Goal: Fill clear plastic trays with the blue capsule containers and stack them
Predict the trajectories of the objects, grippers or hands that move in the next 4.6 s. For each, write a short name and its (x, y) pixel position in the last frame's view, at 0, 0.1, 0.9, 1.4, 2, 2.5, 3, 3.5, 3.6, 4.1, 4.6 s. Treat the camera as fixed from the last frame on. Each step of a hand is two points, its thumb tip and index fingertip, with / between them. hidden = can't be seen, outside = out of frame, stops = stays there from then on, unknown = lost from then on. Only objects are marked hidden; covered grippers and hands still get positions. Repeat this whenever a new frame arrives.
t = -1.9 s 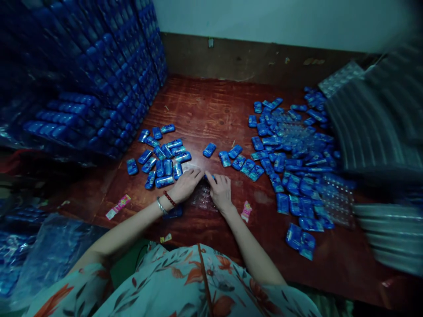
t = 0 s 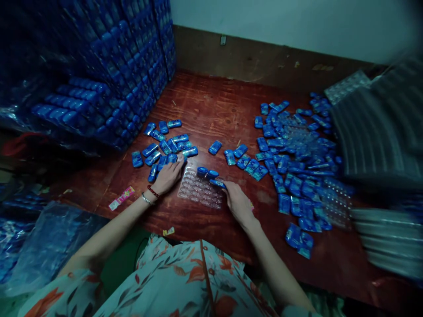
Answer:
blue capsule container: (182, 161) (182, 167) (193, 179) (198, 176) stops
blue capsule container: (217, 183) (214, 182) (209, 181) stops
blue capsule container: (190, 152) (190, 152) (190, 152) (190, 152) (193, 150) (194, 167) (194, 185) (199, 184) stops
blue capsule container: (215, 147) (215, 147) (215, 147) (215, 147) (216, 146) (236, 161) (209, 188) (208, 185) stops
blue capsule container: (167, 176) (167, 176) (167, 176) (167, 176) (167, 176) (167, 176) (167, 176) (167, 176) (167, 176) (164, 178) (159, 187)
blue capsule container: (230, 158) (230, 158) (230, 158) (230, 158) (230, 158) (230, 158) (230, 158) (230, 158) (230, 158) (228, 154) (241, 180)
left hand: (179, 171)/(183, 162) (175, 170)/(180, 160) (188, 183)/(191, 176) (196, 180)/(202, 178) (191, 158)/(195, 150) unknown
right hand: (226, 192)/(220, 181) (228, 189)/(217, 180) (217, 186)/(211, 177) (209, 182)/(203, 178) (222, 160)/(211, 153) (230, 165)/(231, 156) (218, 192)/(211, 184) (212, 188)/(206, 183) (212, 189)/(206, 182) (225, 156)/(228, 150) (235, 182)/(236, 176)

